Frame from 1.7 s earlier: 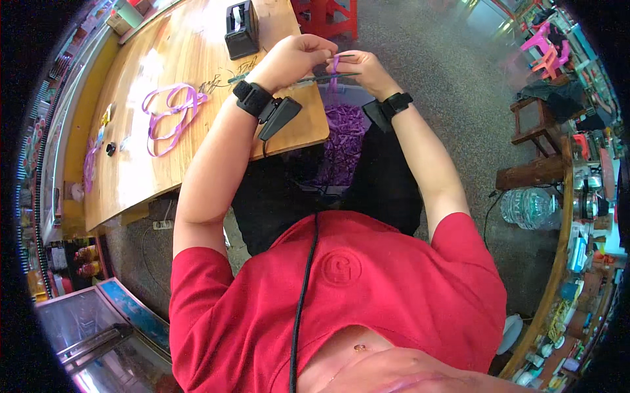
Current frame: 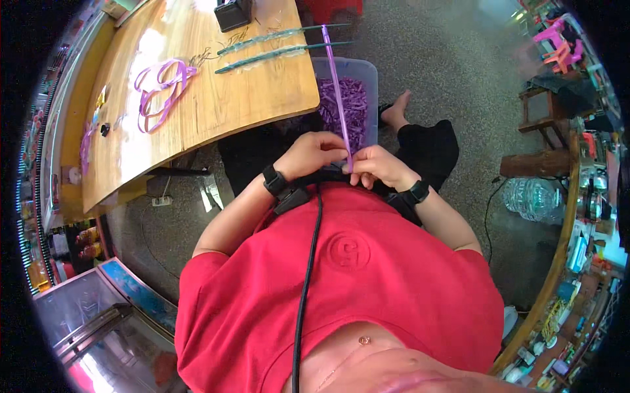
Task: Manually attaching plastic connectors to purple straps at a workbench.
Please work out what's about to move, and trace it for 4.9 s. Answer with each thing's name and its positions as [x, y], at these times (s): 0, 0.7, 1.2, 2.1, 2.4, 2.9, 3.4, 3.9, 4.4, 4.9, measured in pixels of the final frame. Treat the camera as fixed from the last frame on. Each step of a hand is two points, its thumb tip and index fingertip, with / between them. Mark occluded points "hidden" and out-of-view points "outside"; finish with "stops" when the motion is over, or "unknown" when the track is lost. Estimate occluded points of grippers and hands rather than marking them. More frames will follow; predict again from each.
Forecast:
purple ribbon strap: [338, 96] [336, 93] [337, 94] [336, 94] [340, 101] [340, 103] [311, 1] [325, 38] stops
left hand: [342, 154]/[345, 148] [348, 155]/[345, 154] [350, 153]/[348, 153] [354, 157]/[351, 159] [353, 167]/[349, 165] [356, 201]/[363, 187] outside [319, 24]/[313, 23] stops
right hand: [349, 168]/[349, 174] [353, 129]/[351, 128] [327, 53]/[323, 50] [321, 35]/[316, 37] [324, 51]/[322, 55] [349, 88]/[338, 73] outside [318, 31]/[322, 39] [339, 74]/[340, 86] [323, 76]/[324, 72]

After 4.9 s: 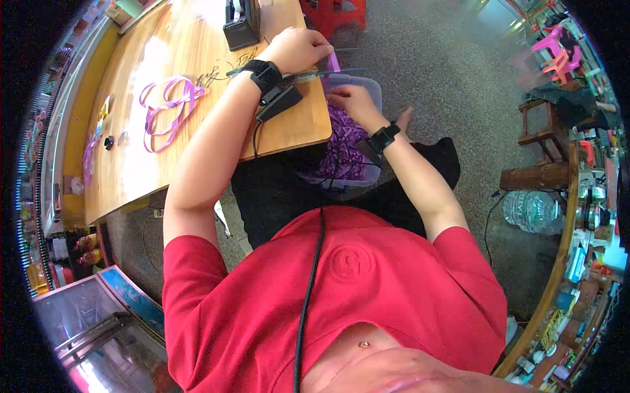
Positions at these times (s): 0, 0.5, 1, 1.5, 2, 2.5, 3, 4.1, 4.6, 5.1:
purple ribbon strap: [334, 63] [330, 63] [335, 87] [341, 94] [336, 45] [332, 52] [333, 60] stops
left hand: [330, 50]/[323, 49] [327, 48]/[321, 45] [327, 50]/[320, 48] [329, 49]/[322, 49] [324, 46]/[320, 43] [320, 35]/[312, 39] [329, 46]/[323, 44] [330, 49]/[323, 47] [331, 59]/[328, 78] [336, 72]/[337, 85]
right hand: [329, 99]/[329, 94] [338, 103]/[338, 96] [340, 120]/[339, 122] [353, 148]/[342, 141] [336, 33]/[329, 16] [323, 34]/[320, 25] [329, 41]/[326, 39] [336, 79]/[330, 84] [338, 77]/[331, 83] [294, 19]/[292, 27]

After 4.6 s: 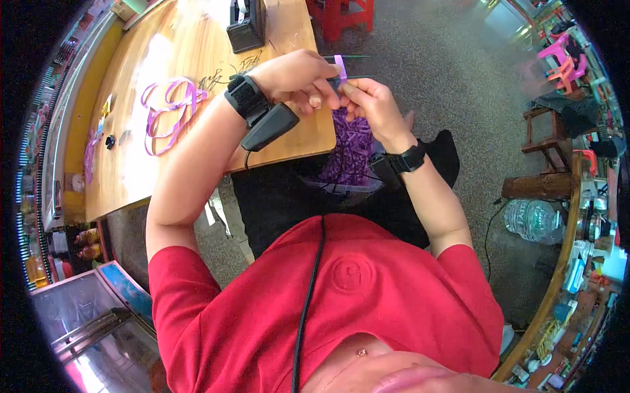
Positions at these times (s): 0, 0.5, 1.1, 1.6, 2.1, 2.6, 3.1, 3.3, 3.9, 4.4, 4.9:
piece of clear tape: hidden hidden [245, 8] [253, 38] [338, 48] [342, 66] [341, 69] [343, 66] hidden hidden hidden
left hand: [339, 67]/[335, 86] [344, 81]/[344, 94] [354, 86]/[351, 100] [359, 76]/[356, 100] [345, 88]/[347, 96] [340, 84]/[346, 91] stops
right hand: [345, 85]/[338, 90] [302, 24]/[300, 31] [244, 9]/[250, 15] [253, 36]/[259, 43] [336, 46]/[344, 52] [345, 66]/[352, 67] [350, 68]/[369, 65] [346, 64]/[355, 58] [344, 64]/[343, 67] [360, 64]/[340, 77] [343, 75]/[332, 78]

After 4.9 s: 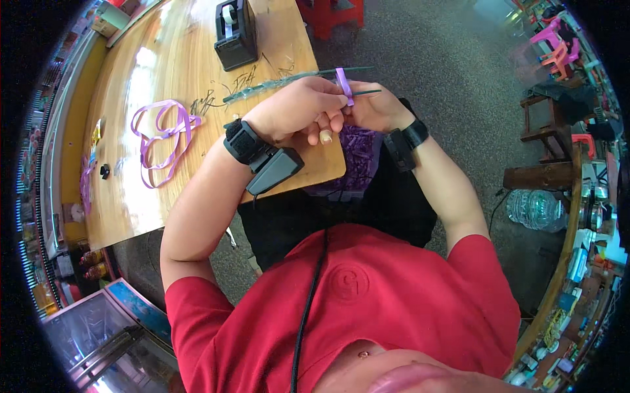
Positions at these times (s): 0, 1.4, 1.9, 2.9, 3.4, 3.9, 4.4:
purple ribbon strap: [162, 139] [162, 139] [159, 115] [156, 130] [250, 119] [278, 111] [277, 130]
left hand: [346, 100]/[348, 106] [343, 96]/[348, 102] [195, 123]/[186, 134] [137, 125]/[157, 113] [347, 213]/[343, 205] [222, 144]/[211, 142] [149, 161]/[146, 123]
right hand: [345, 85]/[333, 89] [352, 71]/[337, 79] [373, 101]/[373, 93] [397, 127]/[389, 111] [350, 162]/[335, 173] [363, 149]/[349, 149] [372, 154]/[360, 154]

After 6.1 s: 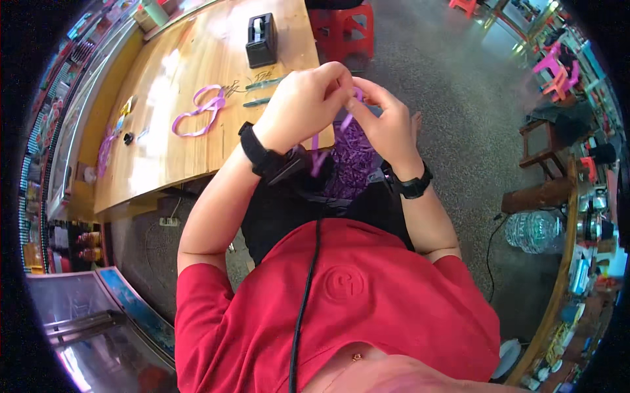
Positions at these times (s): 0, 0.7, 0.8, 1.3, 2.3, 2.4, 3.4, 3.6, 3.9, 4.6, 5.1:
purple ribbon strap: [345, 123] [401, 110] [403, 115] [378, 103] [361, 84] [361, 84] [352, 116] [350, 125] [352, 128] [350, 140] [349, 132]
left hand: [352, 91]/[344, 86] [384, 88]/[383, 80] [381, 91]/[382, 83] [370, 79]/[372, 62] [349, 52]/[344, 53] [349, 53]/[344, 53] [347, 73]/[347, 69] [347, 77]/[346, 70] [364, 165]/[367, 162] [359, 181]/[354, 185] [358, 185]/[352, 188]
right hand: [350, 101]/[356, 79] [404, 75]/[400, 61] [402, 74]/[397, 61] [387, 89]/[382, 70] [367, 69]/[360, 62] [366, 70]/[358, 63] [357, 157]/[355, 160] [355, 170]/[354, 175] [359, 199]/[360, 206] [363, 198]/[359, 202] [353, 141]/[344, 146]

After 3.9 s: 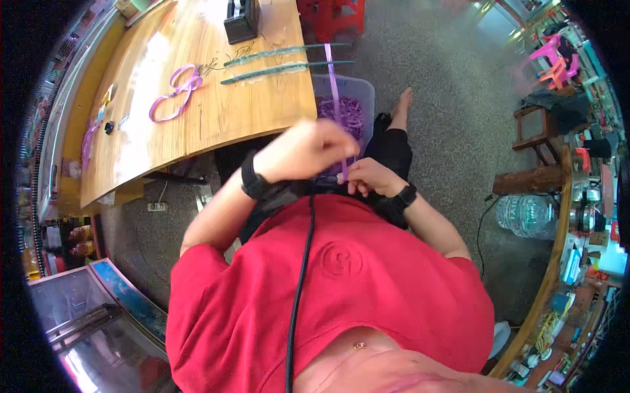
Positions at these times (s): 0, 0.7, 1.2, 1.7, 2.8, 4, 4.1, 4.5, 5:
purple ribbon strap: [336, 103] [333, 115] [332, 107] [333, 115] [330, 117] [333, 119] [337, 121] [340, 113] [323, 20]
left hand: [346, 141]/[351, 138] [343, 158]/[338, 162] [342, 162]/[337, 165] [341, 170]/[334, 174] [343, 176]/[336, 184] [344, 189]/[336, 191] [345, 191]/[336, 192] [357, 190]/[348, 187] outside
right hand: [344, 176]/[345, 184] [348, 176]/[344, 180] [335, 117]/[326, 121] [327, 70]/[327, 76] [319, 60]/[318, 62] [323, 69]/[324, 72] [327, 75]/[326, 79] [354, 123]/[339, 110] outside

